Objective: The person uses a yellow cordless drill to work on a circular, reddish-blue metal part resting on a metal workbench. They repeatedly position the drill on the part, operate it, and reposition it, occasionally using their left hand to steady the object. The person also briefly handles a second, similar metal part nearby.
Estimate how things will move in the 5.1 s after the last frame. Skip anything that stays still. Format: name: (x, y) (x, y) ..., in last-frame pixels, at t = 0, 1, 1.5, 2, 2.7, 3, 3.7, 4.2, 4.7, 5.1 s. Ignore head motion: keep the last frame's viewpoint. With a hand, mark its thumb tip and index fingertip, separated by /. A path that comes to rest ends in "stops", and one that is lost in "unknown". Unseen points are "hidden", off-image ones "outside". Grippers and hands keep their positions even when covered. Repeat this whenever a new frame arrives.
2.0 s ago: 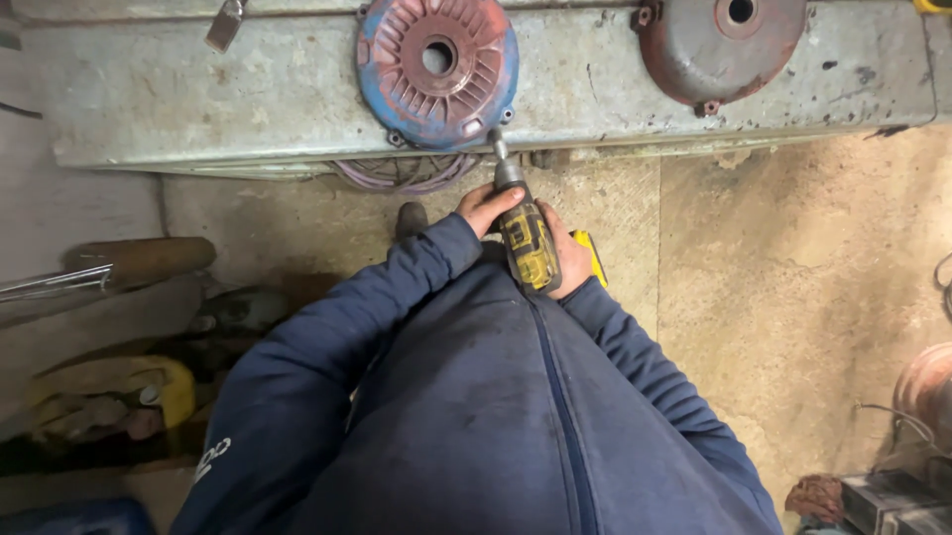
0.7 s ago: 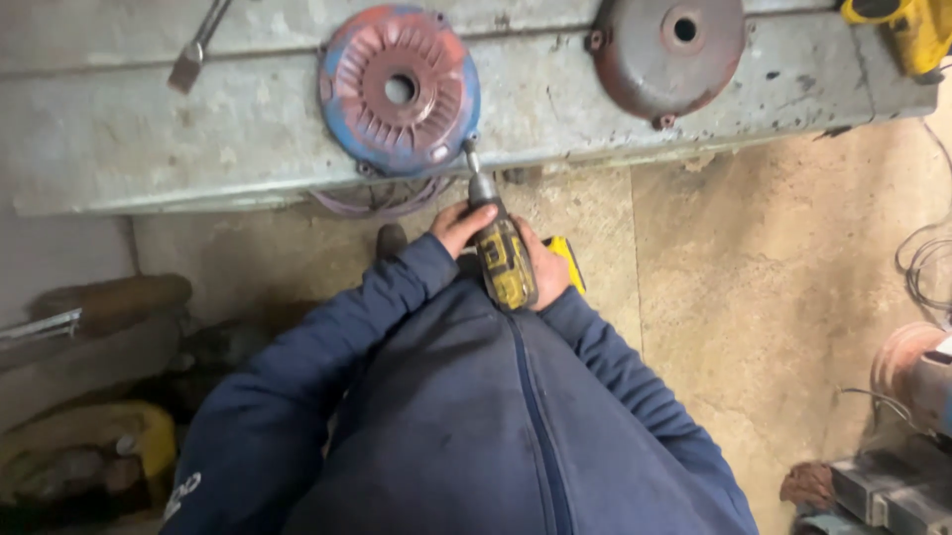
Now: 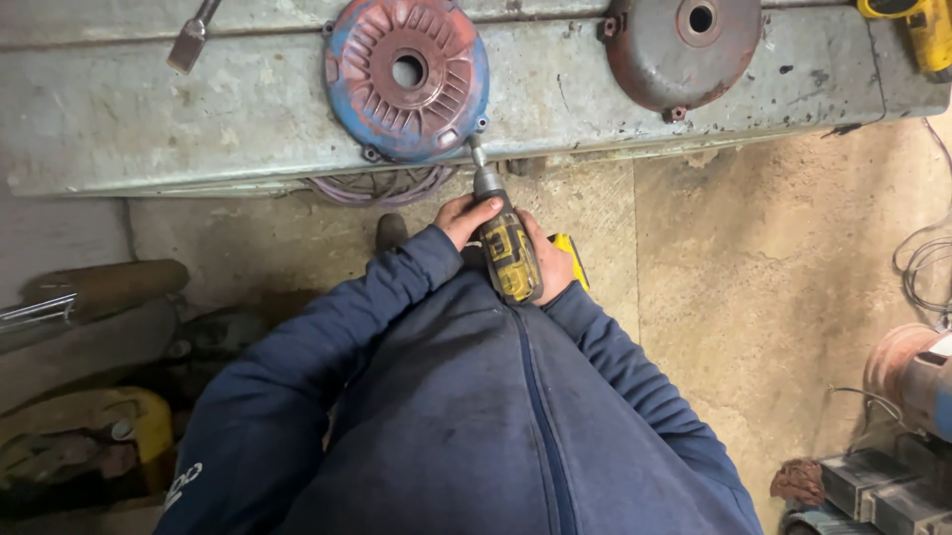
yellow cordless drill: (507, 250) (506, 249) (503, 251) (503, 243) (501, 245) (502, 241) (498, 241) (498, 239) (496, 239) (488, 240)
left hand: (494, 201)/(502, 204) (494, 201)/(503, 202) (493, 201)/(501, 205) (486, 199)/(495, 202) (487, 200)/(494, 201) (486, 199)/(492, 196) (481, 199)/(489, 197) (482, 197)/(491, 197) (477, 197)/(488, 198) (466, 198)/(475, 196)
right hand: (499, 267)/(520, 208) (498, 263)/(523, 206) (499, 267)/(519, 208) (496, 265)/(514, 205) (494, 263)/(514, 204) (494, 259)/(513, 201) (491, 261)/(509, 203) (488, 258)/(506, 200) (488, 257)/(505, 198) (479, 257)/(491, 200)

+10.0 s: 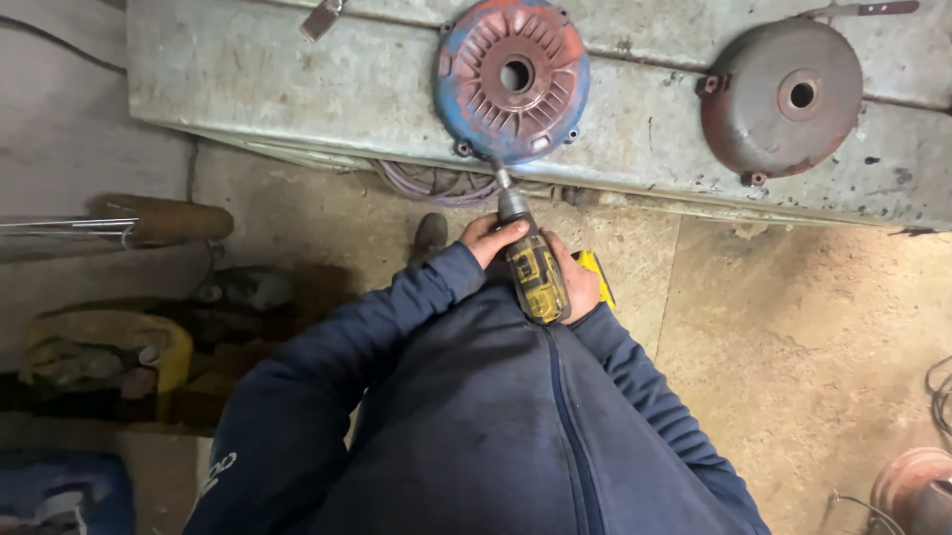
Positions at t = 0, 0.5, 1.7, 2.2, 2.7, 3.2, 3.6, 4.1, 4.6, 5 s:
yellow cordless drill: (533, 267) (537, 267) (545, 262) (543, 263) (534, 259) stops

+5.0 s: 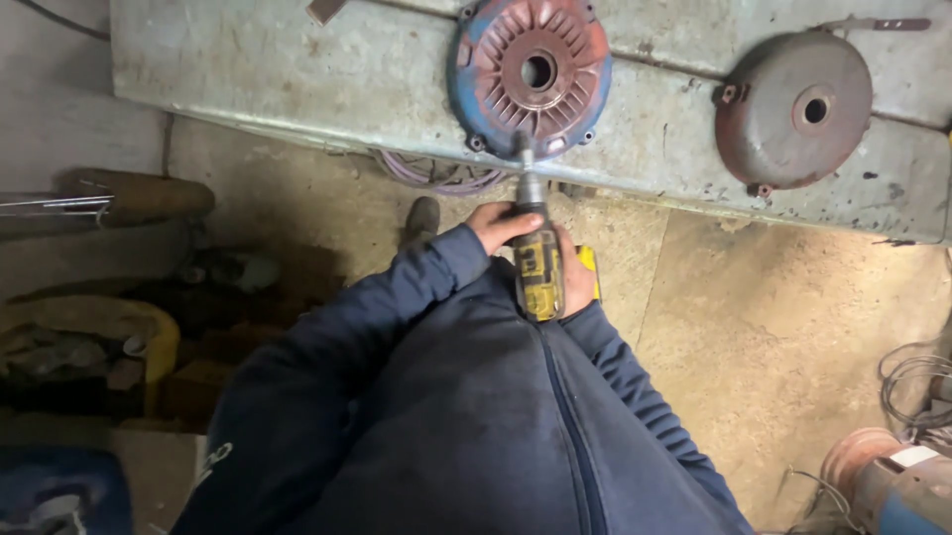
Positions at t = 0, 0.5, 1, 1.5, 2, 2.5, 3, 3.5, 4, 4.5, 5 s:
yellow cordless drill: (538, 262) (538, 246) (525, 233) (638, 251) (764, 135) (782, 132) (761, 117) stops
red and blue ribbed round metal cover: (531, 77) (531, 77) (531, 77) (541, 65) (546, 64) (542, 110) (505, 96) (516, 70) stops
left hand: (531, 215)/(539, 214) (530, 212)/(536, 212) (519, 220)/(525, 222) (488, 159)/(530, 99) (464, 123)/(548, 79) (481, 187)/(535, 117) (482, 192)/(494, 186) (503, 194)/(508, 189) (492, 155)/(544, 157) (462, 157)/(544, 132) (490, 140)/(536, 134)
right hand: (522, 266)/(552, 220) (528, 265)/(557, 216) (520, 268)/(543, 229) (592, 273)/(614, 248) (670, 158)/(699, 135) (662, 145)/(711, 120) (633, 230)/(669, 220) (548, 252)/(568, 240) (481, 180)/(504, 173) (496, 175)/(511, 183) (485, 174)/(502, 184)

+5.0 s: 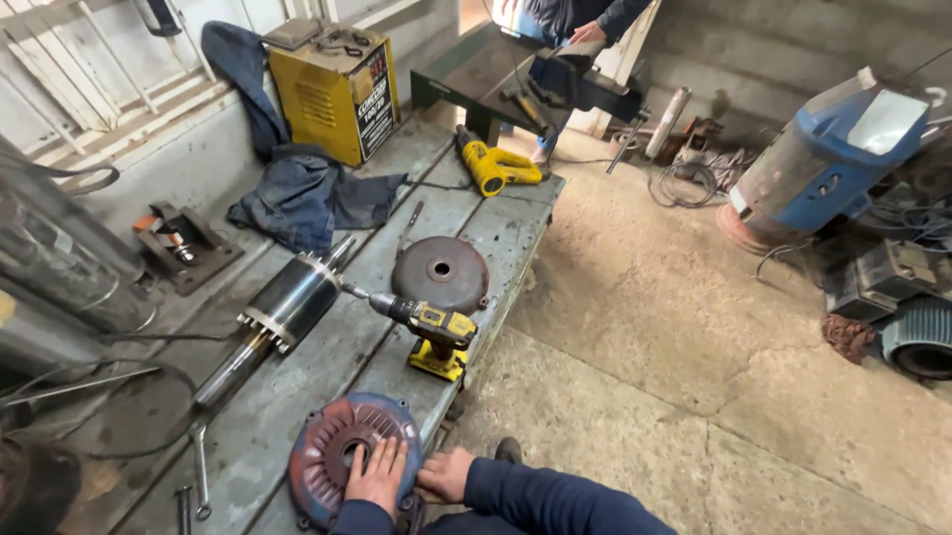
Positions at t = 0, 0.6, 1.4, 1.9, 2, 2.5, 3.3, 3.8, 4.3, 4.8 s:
left hand: (395, 477)/(403, 437) (399, 473)/(402, 432) (401, 465)/(401, 435) (400, 461)/(399, 431) (400, 460)/(398, 430) (400, 473)/(398, 433) (406, 484)/(406, 425) (401, 504)/(392, 451) (430, 467)/(420, 452) (499, 370)/(496, 370)
right hand: (419, 492)/(430, 478) (416, 484)/(430, 467) (423, 482)/(437, 467) (412, 480)/(421, 478) (412, 477)/(420, 477) (411, 481)/(417, 479) (423, 467)/(426, 466) (417, 498)/(415, 491) (473, 384)/(473, 380) (481, 222)/(477, 213)

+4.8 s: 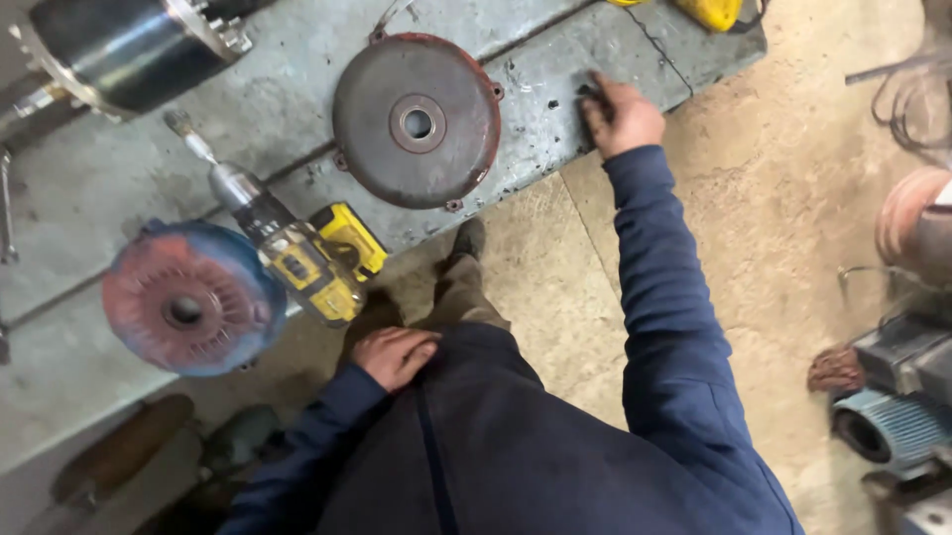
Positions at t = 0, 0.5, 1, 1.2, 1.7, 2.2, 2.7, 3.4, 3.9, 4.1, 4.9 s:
yellow cordless drill: (297, 260) (297, 260) (333, 223) (382, 200) (284, 458) (291, 441) stops
left hand: (428, 351)/(431, 340) (410, 339)/(403, 320) (334, 412)/(331, 391) (286, 430)/(276, 410) (231, 400)/(265, 384) (269, 404)/(268, 382) (278, 395)/(265, 366) (290, 388)/(275, 355) (293, 387)/(280, 356) (284, 394)/(268, 360) (286, 392)/(268, 356)
right hand: (593, 106)/(600, 81) (491, 229)/(492, 203) (321, 240)/(329, 188) (363, 222)/(365, 199) (299, 438)/(304, 417) (317, 421)/(317, 414) (310, 424)/(318, 414) (301, 430)/(309, 416) stops

